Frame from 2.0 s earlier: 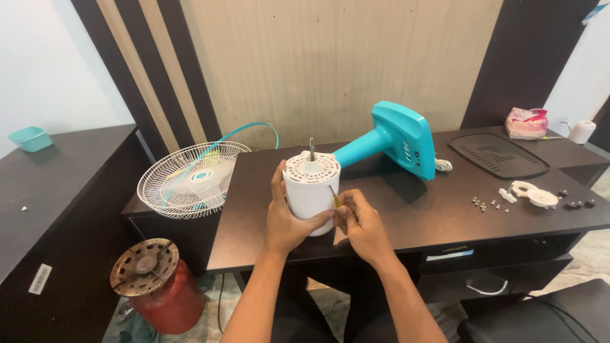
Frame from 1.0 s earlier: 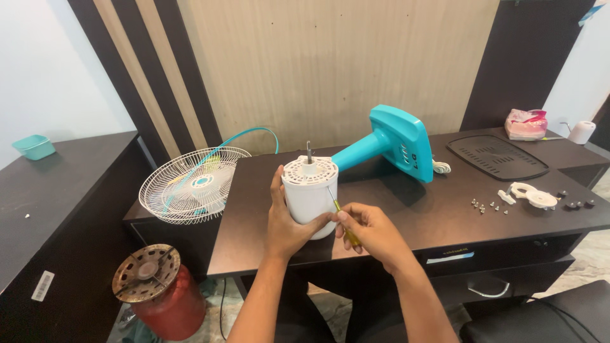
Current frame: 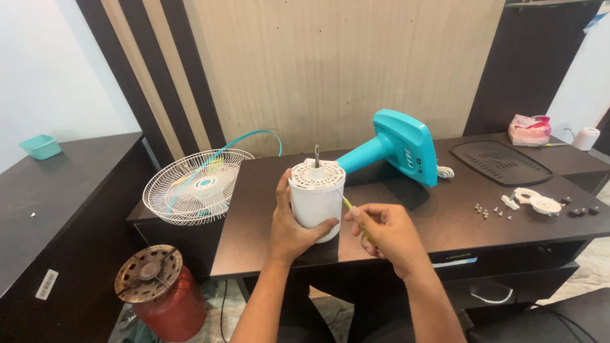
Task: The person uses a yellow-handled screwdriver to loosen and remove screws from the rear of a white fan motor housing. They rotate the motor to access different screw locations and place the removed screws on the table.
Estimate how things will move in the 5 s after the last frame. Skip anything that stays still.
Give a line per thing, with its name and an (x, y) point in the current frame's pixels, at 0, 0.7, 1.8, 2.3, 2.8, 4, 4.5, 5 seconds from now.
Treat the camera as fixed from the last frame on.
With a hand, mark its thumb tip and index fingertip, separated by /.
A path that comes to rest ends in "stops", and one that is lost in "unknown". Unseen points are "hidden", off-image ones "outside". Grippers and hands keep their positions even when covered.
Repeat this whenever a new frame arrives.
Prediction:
table fan body with white motor housing and teal base: (317, 190) (318, 191) (324, 190) (331, 190) (329, 188) stops
yellow-handled screwdriver: (355, 213) (351, 211) (339, 225) (344, 223) (340, 210) (350, 205) (351, 200) (349, 206)
left hand: (336, 220)/(287, 168) (328, 219)/(287, 168) (343, 220)/(298, 178) (349, 215)/(311, 182) (342, 211)/(311, 177) (355, 212)/(304, 173) (354, 210)/(303, 173) (351, 213)/(297, 173)
right hand: (353, 211)/(345, 220) (350, 216)/(346, 221) (338, 231)/(334, 234) (340, 227)/(339, 228) (335, 215)/(336, 215) (354, 212)/(349, 206) (349, 206)/(353, 208) (345, 212)/(353, 208)

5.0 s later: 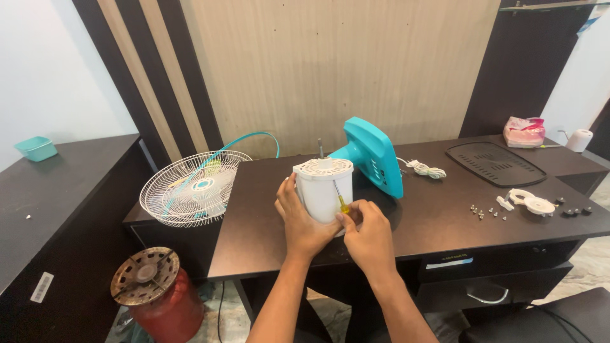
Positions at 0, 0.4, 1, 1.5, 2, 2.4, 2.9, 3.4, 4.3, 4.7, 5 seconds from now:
yellow-handled screwdriver: (344, 207) (341, 206) (341, 209) (343, 209) (344, 207) (348, 208) (353, 214) (356, 209) (376, 197) (374, 196) (379, 192)
left hand: (346, 214)/(292, 175) (340, 214)/(288, 178) (342, 215)/(293, 185) (347, 217)/(296, 184) (351, 219)/(300, 186) stops
right hand: (340, 213)/(348, 209) (337, 216)/(344, 205) (339, 217)/(344, 211) (341, 216)/(347, 210) (341, 214)/(347, 205) (346, 217)/(351, 215) (348, 214)/(353, 215) (354, 218)/(360, 212) (366, 197)/(376, 191) (374, 192)/(378, 189) (376, 193)/(385, 186)

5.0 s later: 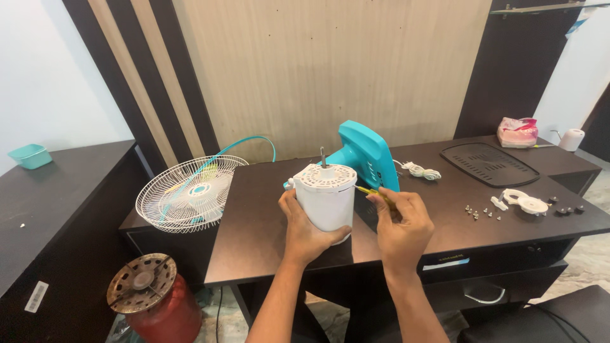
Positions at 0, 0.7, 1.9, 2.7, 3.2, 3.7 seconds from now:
table fan body with white motor housing and teal base: (326, 192) (325, 192) (322, 190) (310, 189) (305, 192) (302, 193)
yellow-handled screwdriver: (375, 194) (375, 197) (370, 200) (354, 209) (348, 209) (336, 209)
left hand: (348, 227)/(301, 188) (350, 227)/(296, 182) (345, 223)/(293, 185) (322, 217)/(283, 177) (317, 218)/(281, 180) (321, 217)/(291, 182)
right hand: (372, 196)/(381, 188) (375, 192)/(377, 195) (378, 194)/(369, 206) (358, 203)/(351, 216) (351, 208)/(347, 218) (335, 217)/(331, 219)

